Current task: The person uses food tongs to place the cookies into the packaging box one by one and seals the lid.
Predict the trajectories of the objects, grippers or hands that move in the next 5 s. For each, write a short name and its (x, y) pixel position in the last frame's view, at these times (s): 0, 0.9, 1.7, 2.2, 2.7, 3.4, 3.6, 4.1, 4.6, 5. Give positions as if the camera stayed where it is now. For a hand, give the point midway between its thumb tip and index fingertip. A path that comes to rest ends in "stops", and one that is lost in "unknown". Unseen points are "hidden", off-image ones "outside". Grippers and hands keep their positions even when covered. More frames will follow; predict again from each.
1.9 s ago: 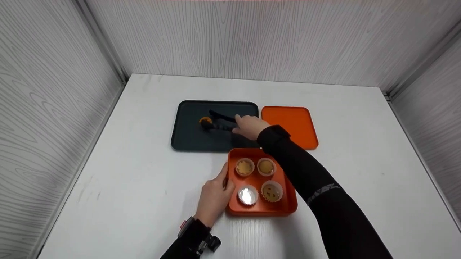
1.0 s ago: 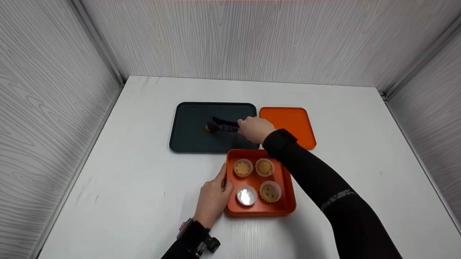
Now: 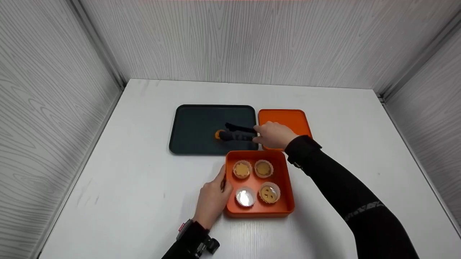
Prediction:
black-tipped metal food tongs: (253, 134) (246, 133) (246, 132) (247, 134) (251, 135) (266, 136) (272, 139) (288, 163) (291, 184) (288, 189)
brown pretzel-shaped cookie: (220, 135) (220, 133) (220, 133) (220, 136) (222, 136) (232, 132) (235, 134) (243, 158) (246, 186) (245, 194)
right hand: (251, 134) (245, 133) (244, 131) (245, 133) (249, 133) (264, 137) (270, 140) (284, 162) (288, 182) (284, 187)

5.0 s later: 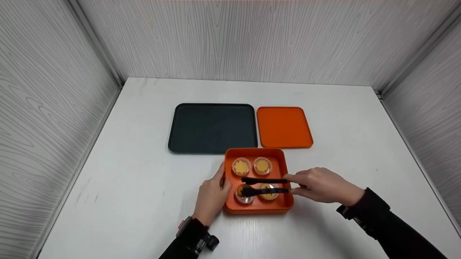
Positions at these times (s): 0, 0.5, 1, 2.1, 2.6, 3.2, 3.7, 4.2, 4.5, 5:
black-tipped metal food tongs: (287, 186) (286, 186) (287, 185) (315, 163) (324, 153) (332, 150) (335, 150) (332, 150) stops
right hand: (283, 184) (283, 185) (283, 183) (312, 164) (321, 154) (329, 150) (335, 151) (330, 153) (329, 153) (326, 153)

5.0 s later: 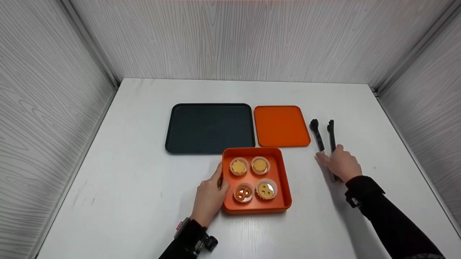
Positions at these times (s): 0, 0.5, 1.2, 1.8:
right hand: (323, 151) (323, 139) (286, 144) (285, 147)

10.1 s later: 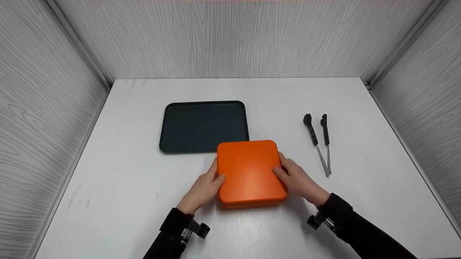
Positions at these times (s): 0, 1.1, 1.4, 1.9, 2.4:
left hand: (218, 162) (215, 157) (228, 152) (237, 158) (237, 158)
right hand: (272, 156) (278, 150) (268, 148) (256, 155) (256, 155)

